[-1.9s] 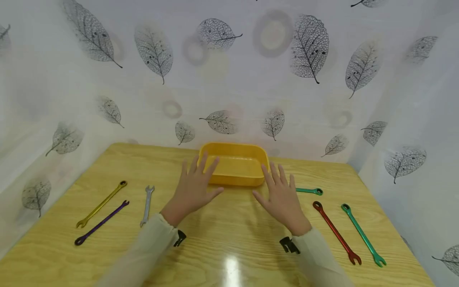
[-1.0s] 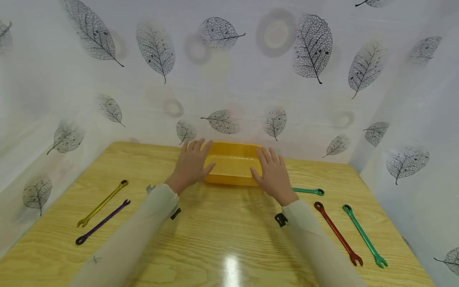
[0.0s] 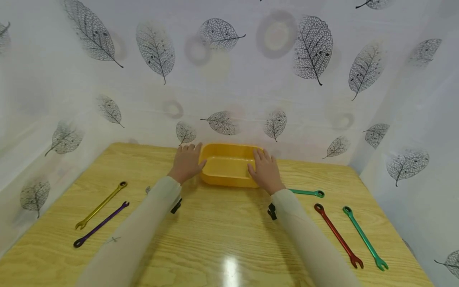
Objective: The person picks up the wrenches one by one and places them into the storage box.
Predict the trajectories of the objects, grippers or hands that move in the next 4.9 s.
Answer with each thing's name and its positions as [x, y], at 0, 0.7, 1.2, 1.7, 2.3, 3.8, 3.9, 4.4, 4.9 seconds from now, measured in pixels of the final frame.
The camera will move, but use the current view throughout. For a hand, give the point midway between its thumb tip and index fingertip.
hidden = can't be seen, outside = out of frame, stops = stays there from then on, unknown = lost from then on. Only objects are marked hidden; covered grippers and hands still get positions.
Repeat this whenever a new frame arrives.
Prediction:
yellow plastic storage box: [233, 166] [233, 166] [233, 166] [234, 166] [234, 165] [234, 172] [234, 173] [234, 177] [234, 180]
left hand: [203, 152] [204, 155] [204, 156] [200, 158] [200, 157] [199, 162] [199, 163] [198, 168] [196, 173]
right hand: [251, 157] [258, 158] [263, 160] [267, 163] [269, 167] [269, 172] [269, 174] [270, 176] [271, 181]

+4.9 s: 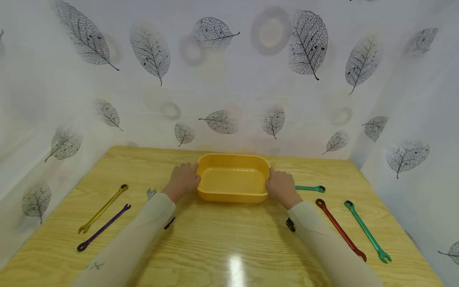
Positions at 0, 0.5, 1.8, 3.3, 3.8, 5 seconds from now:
yellow plastic storage box: [233, 179] [232, 183] [232, 194] [233, 206] [233, 208] [233, 210]
left hand: [196, 173] [195, 177] [191, 188] [189, 203] [188, 205] [198, 179]
right hand: [270, 178] [271, 184] [273, 193] [277, 207] stops

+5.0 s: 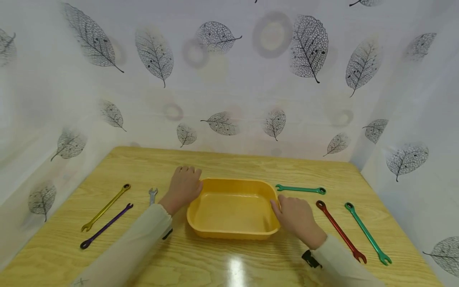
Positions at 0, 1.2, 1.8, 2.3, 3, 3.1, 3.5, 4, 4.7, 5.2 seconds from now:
right hand: [277, 208] [285, 193] [290, 189] [301, 189] [309, 185] [309, 186] [306, 186] [303, 190] stops

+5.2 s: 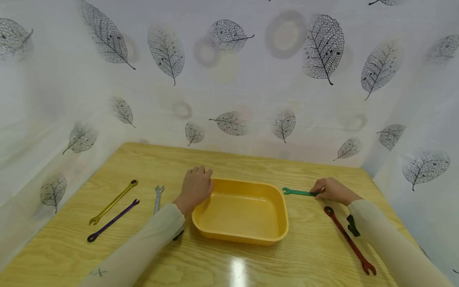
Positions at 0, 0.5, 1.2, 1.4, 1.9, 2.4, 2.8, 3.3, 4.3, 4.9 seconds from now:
short green wrench: [308, 193] [307, 193] [308, 194] [307, 193] [308, 193] [307, 193] [306, 191] [305, 189] [306, 185] [306, 181]
right hand: [313, 197] [313, 196] [312, 197] [312, 197] [313, 197] [314, 197] [314, 194] [314, 192] [315, 188] [316, 185]

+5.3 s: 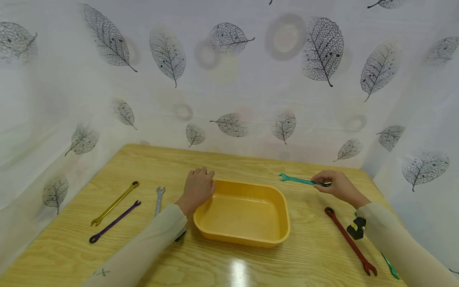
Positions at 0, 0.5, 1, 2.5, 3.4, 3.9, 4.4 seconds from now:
short green wrench: [305, 181] [303, 182] [297, 182] [259, 189] [245, 194] [240, 194] [237, 196]
right hand: [313, 185] [311, 185] [304, 185] [269, 192] [256, 197] [250, 197] [246, 198]

